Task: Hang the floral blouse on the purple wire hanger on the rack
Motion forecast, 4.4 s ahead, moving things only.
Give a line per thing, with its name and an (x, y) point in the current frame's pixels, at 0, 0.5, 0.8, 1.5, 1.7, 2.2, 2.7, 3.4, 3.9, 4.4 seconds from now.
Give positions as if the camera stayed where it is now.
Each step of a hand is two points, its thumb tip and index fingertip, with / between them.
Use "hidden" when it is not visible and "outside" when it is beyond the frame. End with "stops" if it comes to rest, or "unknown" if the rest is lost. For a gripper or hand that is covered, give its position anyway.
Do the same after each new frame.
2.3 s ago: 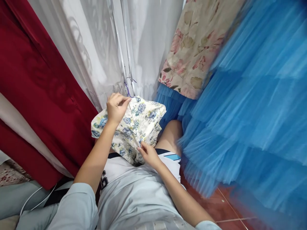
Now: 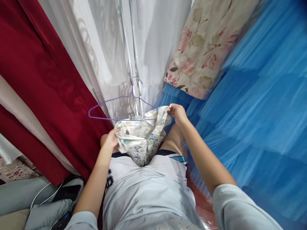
white and blue floral blouse: (141, 137) (150, 145) (148, 153) (136, 139) (135, 138) (138, 136) (138, 130) (140, 127) (93, 165) (144, 126)
purple wire hanger: (130, 107) (130, 107) (130, 107) (130, 107) (130, 107) (130, 107) (130, 103) (127, 93) (107, 129) (152, 93)
left hand: (121, 129)/(121, 127) (151, 136)/(152, 135) (142, 139)/(147, 141) (114, 128)/(113, 130) (112, 129)/(111, 130) (110, 131)/(111, 132) (101, 103)/(105, 102) (113, 108)/(112, 108) unknown
right hand: (170, 105)/(170, 108) (151, 132)/(149, 143) (149, 155)/(147, 151) (148, 104)/(147, 104) (146, 107)/(146, 109) unknown

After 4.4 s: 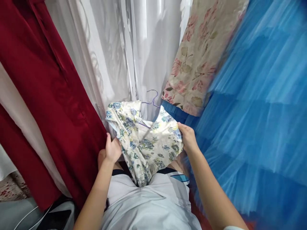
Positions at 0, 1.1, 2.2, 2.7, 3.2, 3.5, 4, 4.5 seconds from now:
white and blue floral blouse: (143, 141) (142, 143) (143, 147) (143, 145) (145, 145) (152, 153) (143, 167) (152, 161)
purple wire hanger: (150, 113) (141, 120) stops
right hand: (175, 124)/(173, 129) (141, 163)/(144, 169) (144, 123)/(145, 127) (142, 129)/(144, 132) (143, 152)/(145, 155) (169, 147)/(168, 149) (150, 155)/(150, 160) (176, 133)/(175, 138)

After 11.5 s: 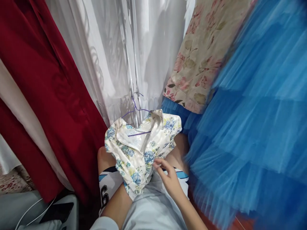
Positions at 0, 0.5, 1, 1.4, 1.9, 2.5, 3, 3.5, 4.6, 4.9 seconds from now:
white and blue floral blouse: hidden (132, 143) (133, 144) (133, 143) (134, 141) (135, 146) (133, 139) (143, 150) (138, 145) (139, 146)
right hand: (156, 165)/(153, 162) (139, 155)/(140, 155) (139, 155)/(140, 158) (135, 157)/(136, 160) (134, 118)/(135, 123) (137, 126)/(137, 129) (137, 136)/(139, 139) (134, 152)/(135, 148) (151, 119)/(150, 119) (154, 121)/(151, 118)

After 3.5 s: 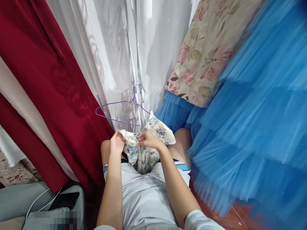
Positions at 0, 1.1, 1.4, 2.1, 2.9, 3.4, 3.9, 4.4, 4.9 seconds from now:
white and blue floral blouse: (146, 144) (142, 138) (143, 140) (142, 138) (140, 140) (103, 166) (148, 132) (147, 139) (144, 138)
purple wire hanger: (130, 113) (130, 113) (130, 113) (138, 110) (116, 115) (115, 139) (152, 104) (143, 113) (147, 112)
left hand: (119, 131)/(120, 133) (126, 128)/(126, 129) (112, 135)/(113, 135) (119, 111)/(120, 105) (115, 109)/(114, 119) (148, 113)/(149, 129) (114, 119)/(125, 118) (126, 141)/(126, 142) (129, 159)/(131, 162)
right hand: (138, 145)/(138, 141) (154, 113)/(153, 113) (158, 115)/(154, 112) (161, 116)/(159, 116) (152, 126)/(147, 127) (153, 129)/(150, 138) (182, 113)/(178, 115) (176, 114)/(173, 116) (143, 145)/(145, 149)

